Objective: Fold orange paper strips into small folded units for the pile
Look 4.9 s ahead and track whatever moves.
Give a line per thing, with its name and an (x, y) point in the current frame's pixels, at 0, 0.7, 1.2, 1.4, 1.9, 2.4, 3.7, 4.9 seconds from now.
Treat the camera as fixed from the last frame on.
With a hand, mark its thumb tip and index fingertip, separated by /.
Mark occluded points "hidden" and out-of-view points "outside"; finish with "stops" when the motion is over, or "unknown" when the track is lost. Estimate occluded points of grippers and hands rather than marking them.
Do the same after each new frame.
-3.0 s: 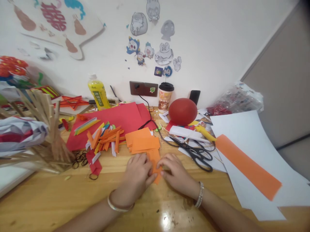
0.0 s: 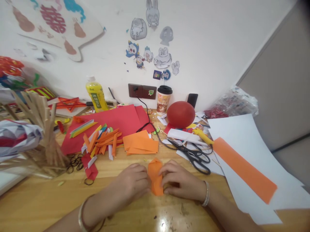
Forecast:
orange paper piece folded into a narrow unit: (155, 177) (155, 174) (155, 176) (156, 175) (156, 172) stops
left hand: (151, 185)/(153, 190) (152, 183)/(152, 186) (154, 193)/(152, 191) (156, 184)/(152, 184) (156, 180)/(153, 180) (153, 180)/(152, 179) (154, 177)/(151, 180) (149, 180)/(151, 179)
right hand: (163, 193)/(161, 190) (159, 185)/(159, 189) (161, 192)/(161, 190) (159, 188)/(162, 185) (159, 179)/(162, 180) (157, 187)/(162, 177) (160, 188)/(159, 176) (155, 186)/(156, 174)

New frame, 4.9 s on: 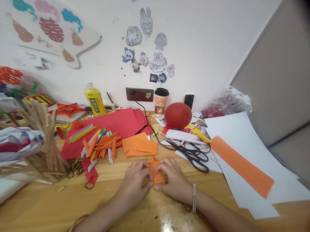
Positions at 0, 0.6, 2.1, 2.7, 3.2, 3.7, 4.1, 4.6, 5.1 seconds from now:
orange paper piece folded into a narrow unit: (156, 172) (157, 173) (155, 167) (154, 168) (152, 177) (154, 170) (154, 170) (155, 168) (155, 167)
left hand: (149, 181)/(151, 180) (145, 172)/(152, 171) (150, 172)/(156, 171) (139, 176)/(144, 171) (145, 186)/(153, 167) (144, 171)/(147, 170) (148, 173)/(145, 174) (149, 170)/(147, 174) (146, 169)/(144, 175)
right hand: (155, 187)/(156, 175) (165, 188)/(160, 171) (163, 168)/(165, 170) (163, 176)/(160, 168) (161, 176)/(157, 173) (162, 173)/(164, 176) (162, 171)/(162, 171) (165, 168)/(165, 171) (164, 166)/(167, 169)

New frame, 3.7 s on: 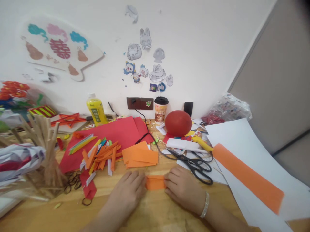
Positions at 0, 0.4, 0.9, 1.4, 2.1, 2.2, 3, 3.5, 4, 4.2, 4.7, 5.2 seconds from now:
orange paper piece folded into a narrow unit: (155, 182) (156, 183) (156, 180) (156, 179) (156, 179) (155, 179) (156, 180) (156, 193) (156, 191) (157, 191) (157, 196) (157, 192)
left hand: (144, 184)/(148, 183) (149, 187)/(146, 188) (150, 183)/(148, 187) (147, 182)/(145, 188) (147, 187)/(153, 185) (142, 190)/(149, 186) (148, 186)/(150, 188) (151, 185)/(150, 190) (151, 186)/(148, 193) (151, 186)/(148, 193) (153, 190)/(151, 199) (154, 186)/(149, 201)
right hand: (164, 186)/(166, 189) (164, 184)/(164, 183) (167, 181)/(167, 183) (166, 177)/(169, 181) (167, 178)/(168, 178) (167, 179)/(169, 178) (166, 179)/(164, 179) (159, 193)/(158, 189) (159, 187)/(161, 191) (159, 184)/(162, 192) (157, 191)/(158, 195) (161, 187)/(159, 190)

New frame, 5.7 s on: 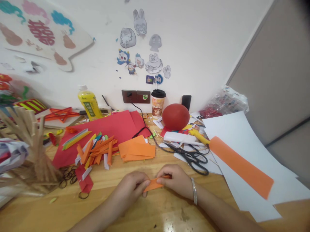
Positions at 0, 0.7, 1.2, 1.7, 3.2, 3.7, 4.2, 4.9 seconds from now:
left hand: (149, 181)/(144, 195) (152, 182)/(146, 198) (149, 183)/(146, 186) (147, 178)/(147, 184) (153, 209)/(153, 195) unknown
right hand: (157, 182)/(156, 183) (154, 183)/(154, 185) (160, 174)/(158, 178) (159, 178)/(160, 179) (170, 192)/(162, 182) (171, 186)/(169, 189) unknown

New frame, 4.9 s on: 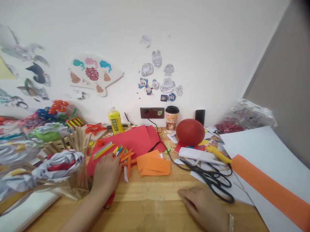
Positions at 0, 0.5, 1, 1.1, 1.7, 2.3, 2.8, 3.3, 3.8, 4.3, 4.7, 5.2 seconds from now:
orange paper rectangle: (156, 165) (154, 165) (151, 163) (150, 163) (172, 203) (174, 202) (175, 200) (175, 199) (176, 199) (180, 201) (180, 199) (171, 196)
left hand: (120, 161)/(118, 161) (143, 172)/(151, 169) (143, 173)/(147, 174) (143, 172)/(146, 174) (168, 221)/(170, 222) outside/(181, 223) outside/(178, 215) outside/(179, 216) outside/(180, 217) outside/(178, 217) outside/(174, 215) (166, 205)/(172, 196)

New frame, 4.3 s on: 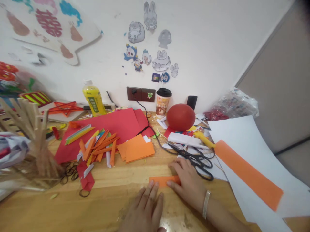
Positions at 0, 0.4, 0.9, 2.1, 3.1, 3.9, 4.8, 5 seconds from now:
orange paper rectangle: (164, 182) (165, 181) (156, 179) (158, 183) (155, 177) (155, 177) (154, 174) (153, 173)
left hand: (158, 223)/(162, 195) (155, 221)/(158, 195) (151, 188)/(157, 179) (154, 193)/(151, 199) (155, 188)/(153, 194) (153, 188)/(153, 189) (150, 183)/(148, 183) (148, 179)/(144, 179)
right hand: (169, 181)/(168, 168) (177, 183)/(170, 167) (162, 187)/(157, 177) (164, 195)/(162, 199) (163, 190)/(164, 190) (162, 190)/(162, 185) (157, 195)/(160, 182) (156, 193)/(160, 181)

